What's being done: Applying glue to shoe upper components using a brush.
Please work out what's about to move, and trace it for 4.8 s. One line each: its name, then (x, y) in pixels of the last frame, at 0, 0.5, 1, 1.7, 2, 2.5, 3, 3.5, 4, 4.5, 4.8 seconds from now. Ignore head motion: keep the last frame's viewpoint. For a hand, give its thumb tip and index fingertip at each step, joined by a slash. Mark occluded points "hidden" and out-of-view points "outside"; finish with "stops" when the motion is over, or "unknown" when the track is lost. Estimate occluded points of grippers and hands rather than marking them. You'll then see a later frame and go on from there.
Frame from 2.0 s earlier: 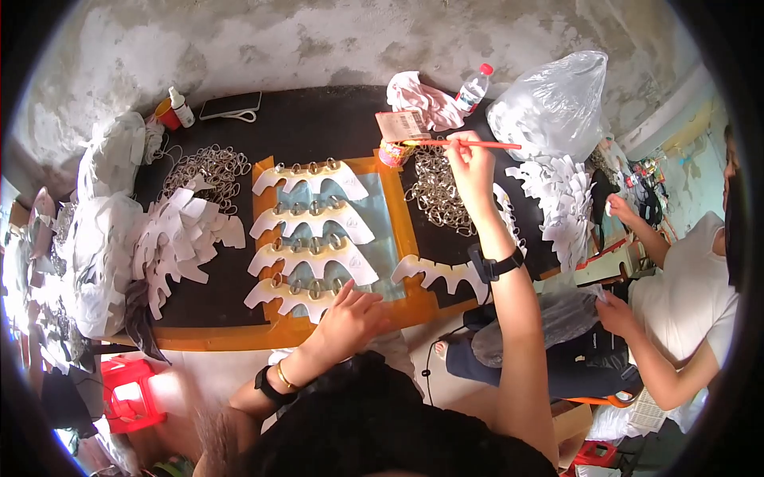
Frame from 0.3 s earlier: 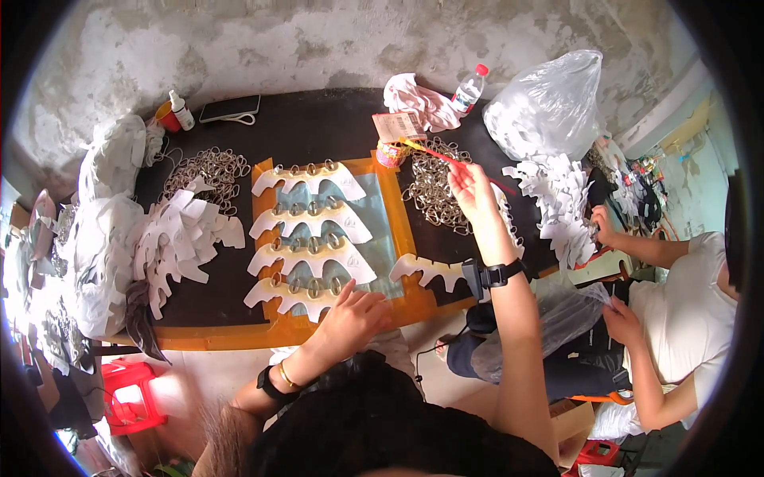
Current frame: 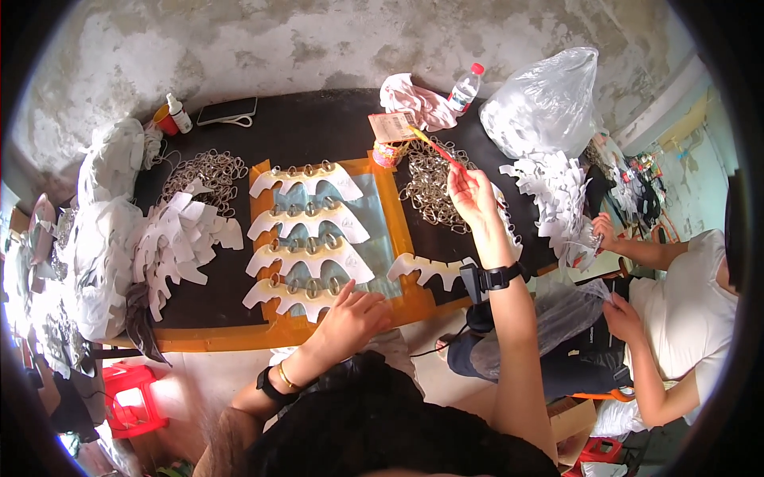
red-handled glue brush: (456, 165) (480, 162) (504, 173) (495, 259) (486, 276) (487, 278) (490, 270) (487, 270) (488, 282) (491, 276) (511, 304)
left hand: (387, 324)/(388, 307) (402, 318)/(405, 311) (329, 287)/(321, 274) (392, 250)/(398, 237) (385, 235)/(383, 227) (394, 230)/(392, 200) (419, 221)/(398, 184) (387, 212)/(384, 184) (389, 215)/(384, 188) (411, 304)/(419, 279) (448, 312)/(453, 288)
right hand: (468, 170)/(458, 167) (406, 156)/(395, 142) (495, 174)/(478, 156) (506, 272)/(504, 261) (497, 285)/(496, 276) (494, 286)/(496, 278) (493, 279)/(493, 269) (493, 281)/(495, 272) (493, 291)/(493, 283) (506, 288)/(503, 278) (516, 310)/(516, 301)

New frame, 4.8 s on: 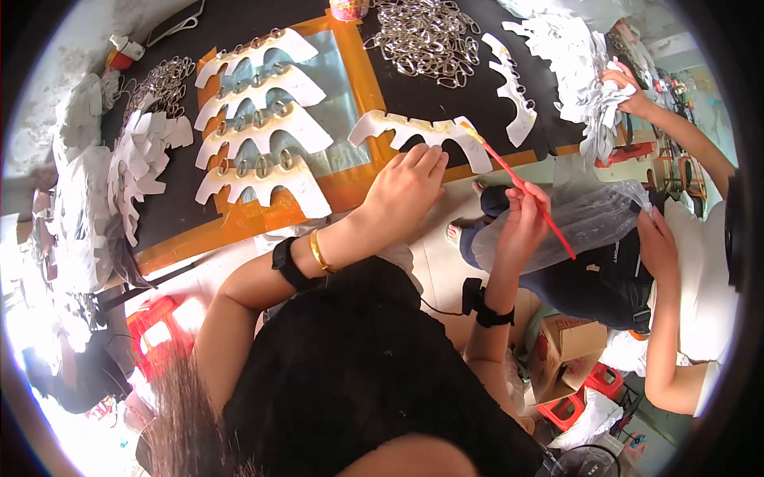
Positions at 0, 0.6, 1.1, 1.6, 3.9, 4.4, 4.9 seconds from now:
red-handled glue brush: (522, 186) (521, 184) (517, 182) (517, 180) (515, 192) (529, 149) (529, 168)
left hand: (438, 189)/(443, 158) (441, 186)/(446, 150) (453, 189)/(456, 144) (452, 189)/(455, 144) (441, 190)/(450, 148) (463, 191)/(468, 151) (447, 202)/(456, 183)
right hand: (528, 196)/(529, 183) (526, 190)/(526, 180) (522, 191)/(520, 180) (521, 187)/(520, 177) (513, 194)/(508, 189) (527, 150)/(518, 138) (538, 184)/(535, 166)

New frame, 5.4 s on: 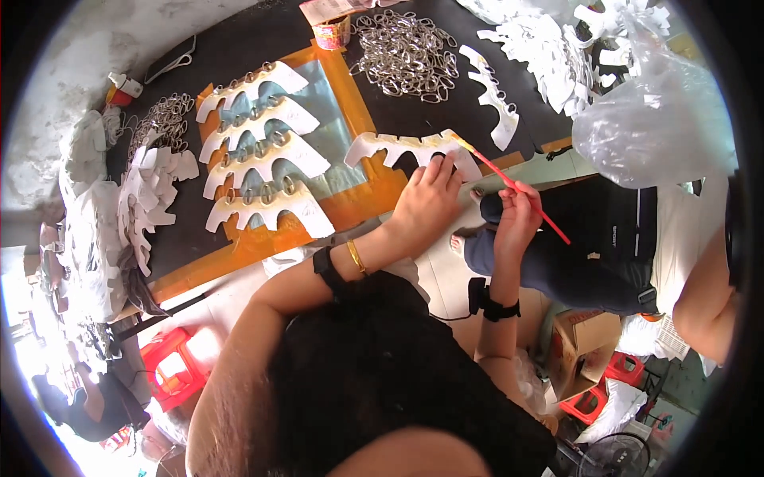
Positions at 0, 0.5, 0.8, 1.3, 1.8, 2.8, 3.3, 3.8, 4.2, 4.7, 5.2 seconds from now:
red-handled glue brush: (513, 186) (510, 181) (507, 185) (512, 185) (510, 177) (518, 186) (472, 177) (472, 181) (491, 176) outside outside
left hand: (454, 205)/(460, 173) (448, 204)/(457, 171) (444, 204)/(457, 172) (440, 205)/(458, 170) (438, 208)/(457, 172) (437, 208)/(448, 162) (397, 189)/(395, 160) (397, 194)/(395, 164) (399, 192)/(391, 156) (411, 204)/(399, 164) (414, 204)/(401, 164)
right hand: (520, 193)/(520, 184) (519, 186)/(516, 178) (513, 191)/(510, 183) (515, 191)/(512, 184) (517, 183)/(515, 176) (530, 196)/(528, 188) (476, 184)/(473, 174) (479, 188)/(475, 179) (496, 179)/(492, 172) outside (377, 3)/(377, 2)

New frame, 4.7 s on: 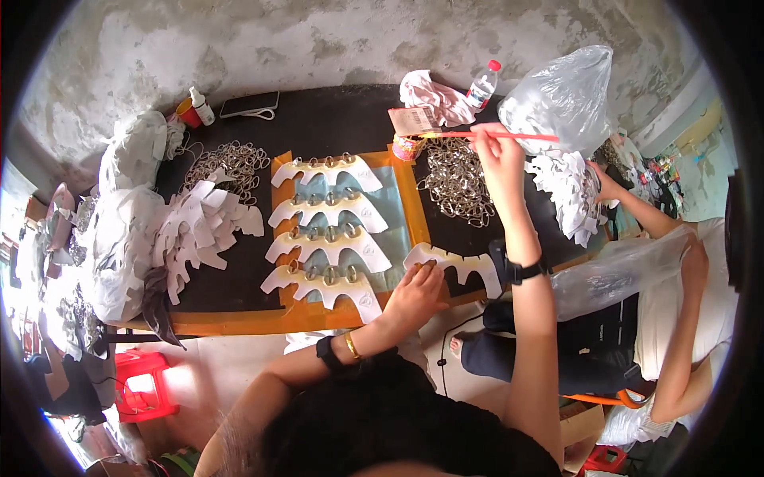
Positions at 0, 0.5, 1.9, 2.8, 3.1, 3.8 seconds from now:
red-handled glue brush: (491, 135) (461, 128) (490, 155) (496, 263) (500, 269) (481, 273)
left hand: (443, 306)/(441, 272) (446, 307)/(442, 272) (438, 307)/(437, 272) (410, 291)/(414, 271) (421, 284)/(422, 263) (413, 287)/(413, 263)
right hand: (477, 133)/(474, 132) (453, 130)/(452, 128) (502, 163)/(494, 156) (507, 271)/(503, 261) (509, 275)/(507, 267) (484, 276)/(480, 271)

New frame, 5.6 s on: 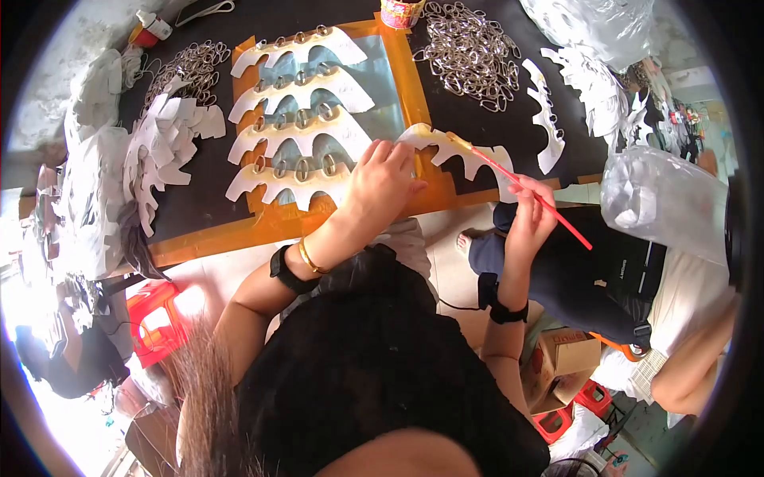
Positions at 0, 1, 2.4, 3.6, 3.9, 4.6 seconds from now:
red-handled glue brush: (522, 185) (538, 204) (500, 192) (458, 214) (462, 214) (493, 226)
right hand: (522, 189)/(521, 180) (542, 214)/(544, 205) (496, 194)/(498, 182) (455, 221)/(452, 210) (458, 219)/(456, 209) (485, 230)/(487, 222)

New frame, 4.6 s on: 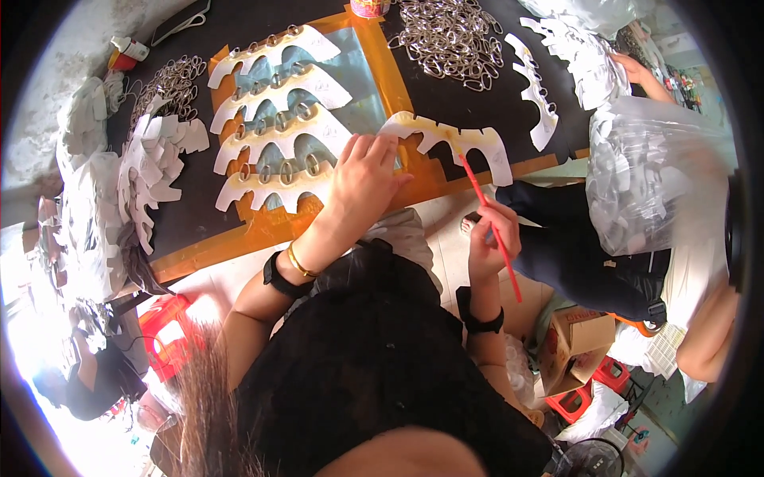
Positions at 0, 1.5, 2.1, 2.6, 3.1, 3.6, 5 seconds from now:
red-handled glue brush: (488, 211) (507, 211) (502, 215) (495, 217) (525, 207) (522, 197) (514, 207)
left hand: (407, 179)/(399, 142) (445, 193)/(453, 153) stops
right hand: (481, 215)/(481, 207) (504, 213)/(506, 207) (500, 220)/(500, 214) (490, 222)/(490, 217) (523, 212)/(521, 205) (520, 203)/(518, 197) (514, 213)/(511, 207)

